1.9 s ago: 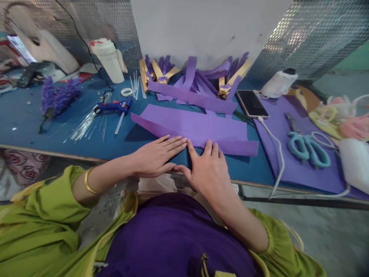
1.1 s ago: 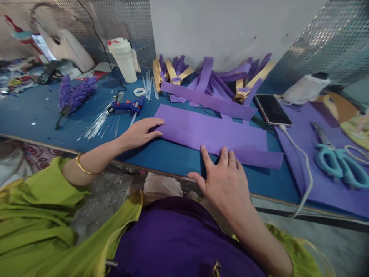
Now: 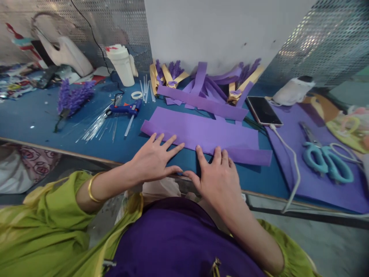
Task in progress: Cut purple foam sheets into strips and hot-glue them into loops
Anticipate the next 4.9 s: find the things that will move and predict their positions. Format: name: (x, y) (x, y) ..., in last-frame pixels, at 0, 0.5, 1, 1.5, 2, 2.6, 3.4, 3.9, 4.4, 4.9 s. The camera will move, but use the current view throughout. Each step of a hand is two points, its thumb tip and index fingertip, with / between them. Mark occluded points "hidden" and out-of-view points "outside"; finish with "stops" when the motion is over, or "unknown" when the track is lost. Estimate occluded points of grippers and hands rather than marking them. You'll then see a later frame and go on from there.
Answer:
left hand: (183, 171)/(184, 144) (156, 154)/(152, 133) (198, 188)/(201, 151) (160, 162)/(167, 140) (174, 173)/(175, 142) (191, 188)/(193, 149) (201, 182)/(200, 147) (199, 184)/(199, 149) (171, 168)/(173, 143) (169, 157)/(156, 133)
right hand: (187, 170)/(200, 147) (186, 170)/(201, 146) (187, 168)/(201, 147) (188, 168)/(201, 147) (187, 167)/(201, 147) (188, 164)/(198, 148) (227, 171)/(251, 161) (200, 170)/(207, 151) (227, 176)/(238, 161) (231, 173)/(248, 164)

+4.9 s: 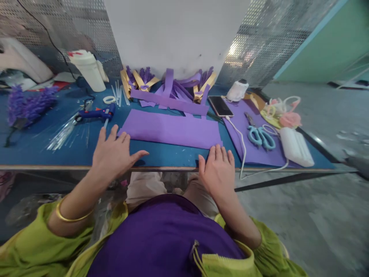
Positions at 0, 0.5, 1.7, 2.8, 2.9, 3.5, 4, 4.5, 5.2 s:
purple foam sheet: (172, 129) (172, 127) (165, 109) (167, 111) (167, 110) (167, 109) (165, 108) stops
light blue scissors: (258, 134) (258, 134) (258, 134) (258, 134) (258, 134) (255, 130) (280, 128) (228, 176) (208, 158)
left hand: (148, 150)/(134, 132) (170, 169)/(168, 142) (124, 109)/(126, 104) (182, 134)/(192, 138) (177, 124)/(185, 126) (181, 129)/(181, 128) (184, 129)/(183, 130) (186, 130)/(184, 129) (187, 131)/(187, 129)
right hand: (201, 155)/(213, 146) (181, 156)/(187, 142) (211, 118)/(212, 128) (186, 112)/(185, 113) (187, 114)/(187, 116) (257, 136)/(259, 134) (267, 133)/(268, 138) (223, 170)/(213, 174) (197, 153)/(203, 163)

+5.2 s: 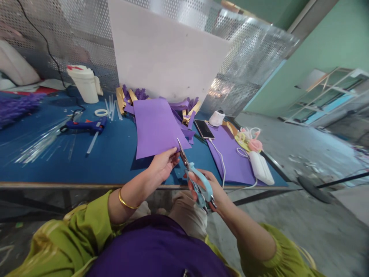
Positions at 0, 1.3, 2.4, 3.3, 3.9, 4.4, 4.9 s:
light blue scissors: (195, 176) (190, 170) (187, 164) (188, 158) (187, 155) (186, 152) (185, 150)
left hand: (176, 150)/(176, 149) (177, 151)/(177, 152) (177, 153)/(177, 153) (179, 151)/(177, 157) (180, 153)/(182, 159) (179, 153)/(180, 159) (178, 155)/(178, 159)
right hand: (186, 172)/(190, 181) (183, 167)/(186, 177) (179, 160)/(183, 170) (181, 156)/(183, 166) (180, 150)/(180, 161) (179, 149)/(180, 160) (176, 148)/(180, 158)

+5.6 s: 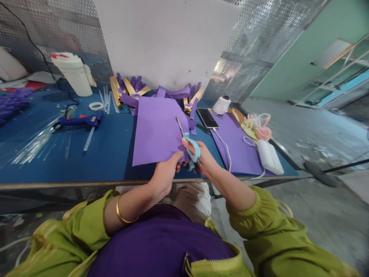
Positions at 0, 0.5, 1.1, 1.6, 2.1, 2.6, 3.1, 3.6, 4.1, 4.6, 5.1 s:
purple foam sheet: (159, 130) (161, 139) (174, 148) (179, 141) (170, 123) (163, 123) (161, 121) (162, 121) (164, 120) (167, 119) (168, 117)
light blue scissors: (189, 142) (190, 144) (205, 149) (217, 133) (209, 116) (200, 120) (198, 119) (196, 119) (193, 118) (189, 114) (188, 112)
left hand: (184, 153)/(182, 156) (185, 162)/(180, 174) (148, 154)/(155, 153) (154, 98)/(158, 106) (135, 93)/(134, 92) (133, 94)/(127, 91) (132, 92)/(125, 88) (133, 93)/(125, 89) (133, 93)/(126, 89) (133, 93)/(127, 88) (134, 90)/(128, 87)
right hand: (179, 140)/(183, 150) (182, 145)/(185, 153) (198, 155)/(203, 158) (214, 142)/(216, 142) (208, 124)/(200, 122) (199, 129)/(194, 124) (196, 127)/(190, 123) (193, 127)/(190, 124) (191, 125)/(188, 123) (186, 122)/(184, 118) (183, 120)/(185, 117)

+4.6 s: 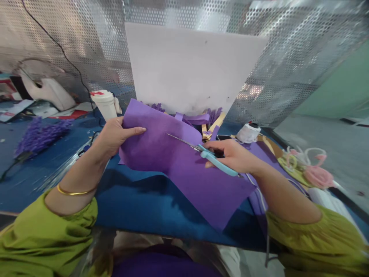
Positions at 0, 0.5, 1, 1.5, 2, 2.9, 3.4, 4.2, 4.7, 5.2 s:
purple foam sheet: (180, 155) (182, 156) (179, 158) (180, 158) (181, 162) (181, 164) (182, 166) (184, 172) (184, 175) (184, 176)
light blue scissors: (206, 154) (204, 153) (202, 153) (195, 151) (190, 153) (187, 153) (186, 153) (183, 151) (178, 150) (176, 149)
left hand: (147, 130)/(142, 123) (147, 130)/(144, 123) (145, 129)/(143, 124) (145, 130)/(143, 124) (147, 134)/(146, 129) (146, 135)/(146, 129) (148, 136)/(147, 130) (146, 131)/(148, 129) (149, 134)/(150, 133) (149, 131)/(151, 135)
right hand: (202, 165)/(199, 156) (199, 164)/(201, 156) (197, 164)/(201, 158) (190, 162)/(200, 157) (186, 163)/(196, 157) (183, 164)/(193, 157) (181, 165)/(192, 158) (179, 162)/(187, 156) (175, 161)/(185, 156) (172, 159)/(182, 153)

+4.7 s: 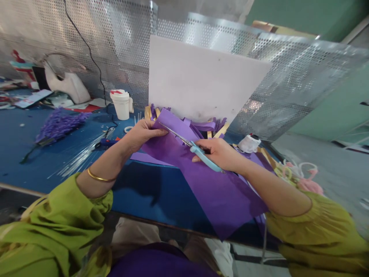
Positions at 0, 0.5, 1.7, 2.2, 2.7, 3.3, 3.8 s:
purple foam sheet: (197, 172) (198, 173) (189, 165) (168, 169) (180, 151) (191, 192) (201, 178)
light blue scissors: (196, 149) (194, 148) (259, 168) (259, 185) (277, 195) stops
left hand: (170, 133)/(168, 132) (171, 130)/(169, 134) (154, 123)/(152, 122) (157, 126)/(156, 126) (175, 121)/(173, 121) (131, 161)/(128, 160) (128, 158)/(130, 158)
right hand: (190, 159)/(197, 156) (187, 157)/(195, 154) (256, 166)/(255, 161) (265, 186)/(267, 186) outside/(182, 202) (232, 221)/(225, 222) (268, 207)/(249, 192)

